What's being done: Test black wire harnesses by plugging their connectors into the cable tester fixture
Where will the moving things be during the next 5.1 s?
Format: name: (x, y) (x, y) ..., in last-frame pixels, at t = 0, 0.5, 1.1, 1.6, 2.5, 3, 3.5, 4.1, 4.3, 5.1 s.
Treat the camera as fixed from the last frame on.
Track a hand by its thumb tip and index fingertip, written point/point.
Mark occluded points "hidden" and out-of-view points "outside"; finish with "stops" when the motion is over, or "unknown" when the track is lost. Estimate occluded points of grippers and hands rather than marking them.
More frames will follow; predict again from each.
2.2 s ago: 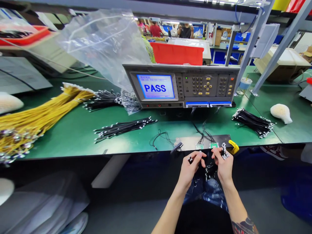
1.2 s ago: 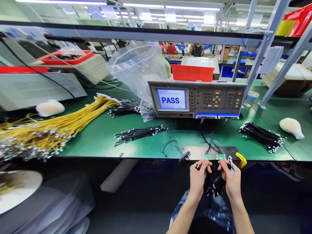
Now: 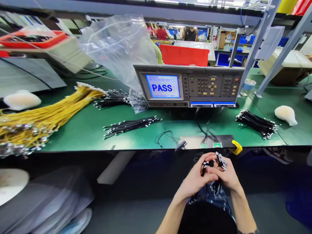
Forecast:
bundle of black wire harnesses: (215, 174) (219, 172) (218, 168) (220, 165) (218, 163) (218, 162) (217, 164) (217, 166) (216, 166) (217, 173)
left hand: (221, 177)/(216, 156) (209, 161)/(209, 171) (202, 160)/(203, 166) (207, 158)/(207, 164) (206, 153)/(208, 158) (205, 152)/(207, 157) (205, 148)/(207, 154) (205, 147)/(207, 153) (205, 148)/(207, 155) (214, 166)/(214, 154)
right hand: (206, 167)/(206, 164) (216, 157)/(213, 158) (228, 151)/(222, 152) (219, 150)/(216, 155) (216, 148)/(214, 154) (216, 148)/(215, 154) (216, 147)/(214, 153) (216, 149)/(213, 152) (217, 149)/(213, 153) (206, 167)/(207, 166)

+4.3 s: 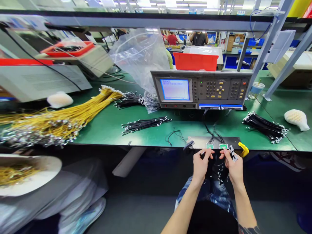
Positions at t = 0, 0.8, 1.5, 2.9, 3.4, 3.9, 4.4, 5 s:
bundle of black wire harnesses: (223, 166) (223, 173) (222, 171) (223, 163) (223, 164) (223, 165) (222, 166) (228, 175)
left hand: (213, 148)/(214, 155) (221, 165)/(220, 154) (218, 161)/(215, 170) (214, 149)/(214, 154) (212, 148)/(213, 154) (212, 149)/(213, 154) (212, 148)/(213, 152) (220, 165)/(218, 165)
right hand: (224, 149)/(220, 153) (213, 166)/(214, 165) (218, 157)/(217, 160) (224, 147)/(221, 152) (224, 147)/(220, 153) (224, 147)/(220, 153) (223, 147)/(221, 152) (233, 153)/(229, 162)

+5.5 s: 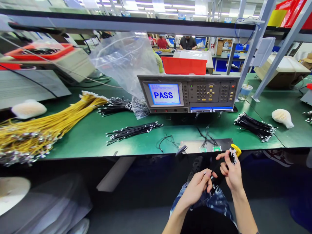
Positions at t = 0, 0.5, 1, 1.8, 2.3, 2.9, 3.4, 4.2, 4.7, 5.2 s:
bundle of black wire harnesses: (222, 172) (220, 166) (219, 168) (217, 169) (216, 169) (216, 168) (221, 173) (221, 171) (219, 166) (218, 168)
left hand: (213, 170)/(218, 179) (216, 180)/(220, 187) (208, 182)/(212, 186) (206, 157)/(207, 161) (206, 152)/(208, 158) (205, 151)/(208, 158) (207, 159)/(209, 160) (207, 174)/(210, 175) (197, 162)/(197, 161) (204, 157)/(207, 160)
right hand: (225, 153)/(223, 158) (216, 150)/(212, 156) (217, 150)/(214, 156) (217, 150)/(214, 154) (217, 150)/(214, 155) (217, 150)/(213, 155) (221, 154)/(220, 164) (225, 152)/(222, 155) (218, 150)/(217, 155) (217, 149)/(217, 155)

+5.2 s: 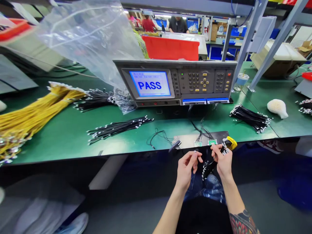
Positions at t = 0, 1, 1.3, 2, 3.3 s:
bundle of black wire harnesses: (213, 162) (213, 163) (213, 163) (214, 168) (258, 163)
left hand: (199, 153)/(202, 155) (201, 147)/(203, 152) (201, 147)/(203, 151) (203, 155)/(205, 159) (200, 158)/(212, 152)
right hand: (213, 143)/(213, 149) (213, 143)/(212, 148) (213, 143)/(212, 148) (213, 146)/(211, 154) (257, 150)/(249, 169)

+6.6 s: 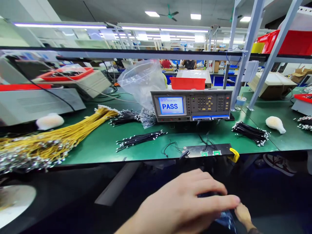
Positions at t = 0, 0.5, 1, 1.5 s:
bundle of black wire harnesses: hidden hidden (245, 199) (278, 151)
left hand: (220, 223)/(246, 217) (222, 210)/(224, 214) (244, 233)/outside (220, 195)/(220, 196)

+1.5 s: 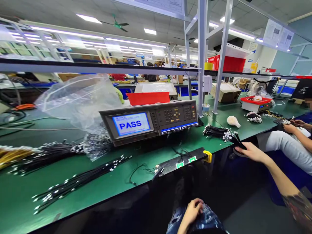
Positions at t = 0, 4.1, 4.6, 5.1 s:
bundle of black wire harnesses: (82, 180) (79, 172) (96, 157) hidden
left hand: (205, 202)/(206, 204) (85, 157)/(97, 162) (106, 148)/(111, 155) unknown

